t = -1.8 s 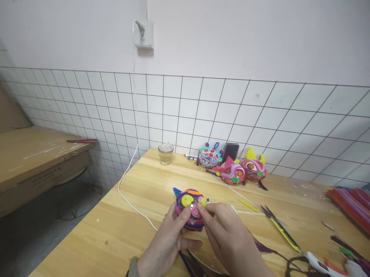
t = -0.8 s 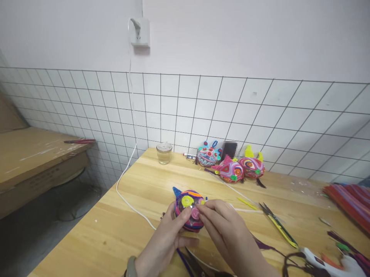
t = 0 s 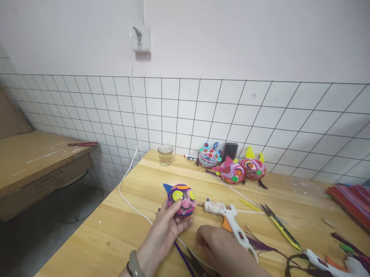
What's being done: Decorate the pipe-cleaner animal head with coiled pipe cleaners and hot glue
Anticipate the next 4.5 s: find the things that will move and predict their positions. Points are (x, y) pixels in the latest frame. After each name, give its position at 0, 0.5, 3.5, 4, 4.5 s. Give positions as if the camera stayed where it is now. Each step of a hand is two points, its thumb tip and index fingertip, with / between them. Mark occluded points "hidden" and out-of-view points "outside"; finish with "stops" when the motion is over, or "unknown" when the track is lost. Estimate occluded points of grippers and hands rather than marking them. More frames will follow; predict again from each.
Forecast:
purple pipe-cleaner animal head with blue ears: (182, 201) (182, 201) (182, 198) (182, 198) (176, 194)
left hand: (181, 201)/(181, 196) (183, 201)/(182, 194) (188, 204)/(182, 190) (188, 205)/(181, 191) (175, 197)/(174, 188)
right hand: (209, 244)/(198, 249) (232, 226)/(242, 238) unknown

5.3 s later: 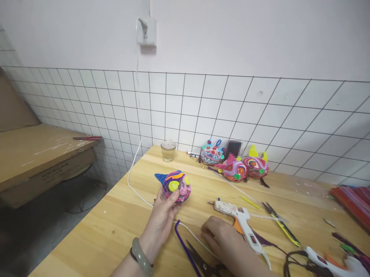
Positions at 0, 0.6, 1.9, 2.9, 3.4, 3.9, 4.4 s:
purple pipe-cleaner animal head with blue ears: (176, 187) (192, 201) (201, 211) (200, 208) (201, 209) (200, 209) (203, 205)
left hand: (180, 190)/(176, 179) (193, 199)/(195, 193) (202, 208)/(204, 203) (199, 205)/(204, 202) (199, 207)/(203, 202) (198, 207)/(202, 201) (200, 208)/(205, 198)
right hand: (206, 231)/(204, 240) (217, 213)/(212, 218) (219, 220)/(209, 205) (220, 221)/(207, 205) (219, 217)/(205, 210) (221, 218)/(204, 210) (224, 213)/(215, 201)

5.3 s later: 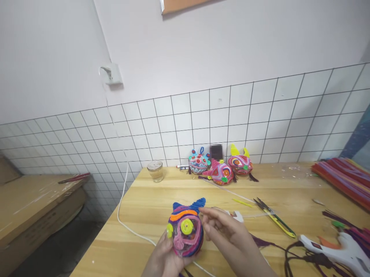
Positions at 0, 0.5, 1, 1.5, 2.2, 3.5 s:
purple pipe-cleaner animal head with blue ears: (186, 231) (184, 232) (174, 218) (181, 222) (182, 224) (148, 205)
left hand: (174, 238)/(184, 227) (172, 238)/(185, 231) (169, 226)/(175, 216) (179, 231)/(179, 210) (180, 229)/(181, 215) (141, 207)/(148, 195)
right hand: (204, 222)/(196, 215) (208, 220)/(213, 241) (197, 245)/(196, 249) (202, 244)/(182, 228) (199, 241)/(182, 225) (246, 192)/(248, 201)

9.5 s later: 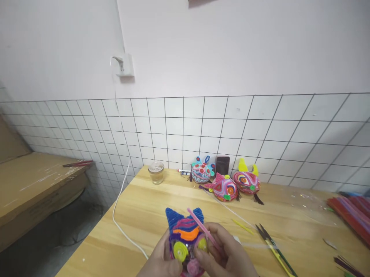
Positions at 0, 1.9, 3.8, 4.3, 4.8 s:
purple pipe-cleaner animal head with blue ears: (188, 245) (181, 234) (175, 244) (179, 267) outside
left hand: (181, 267)/(189, 228) (180, 247)/(184, 221) (159, 221)/(179, 225) (176, 239)/(184, 247) (188, 253)/(188, 265)
right hand: (195, 247)/(193, 236) (191, 235)/(192, 242) unknown

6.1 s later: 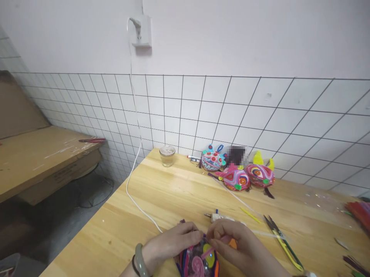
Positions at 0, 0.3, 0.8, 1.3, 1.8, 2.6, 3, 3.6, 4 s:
purple pipe-cleaner animal head with blue ears: (198, 260) (199, 263) (202, 264) (204, 267) (207, 265) (205, 265) (201, 257) (196, 253) (198, 257)
long pink pipe cleaner: (213, 247) (216, 247) (216, 247) (212, 249) (213, 243) (207, 241) (196, 234) (192, 230) (193, 230)
left hand: (206, 235)/(200, 245) (208, 238)/(202, 250) (210, 239)/(206, 251) (212, 241)/(212, 249) (209, 242)/(214, 244) (209, 265)/(212, 242) (205, 249)/(207, 235) (196, 235)/(201, 231) (199, 242)/(204, 233)
right hand: (210, 241)/(215, 251) (211, 245)/(215, 254) (211, 247)/(212, 252) (210, 247)/(212, 251) (210, 242)/(213, 247) (204, 238)/(204, 243) (197, 228)/(197, 230) (186, 224)/(191, 222) (191, 235)/(191, 224)

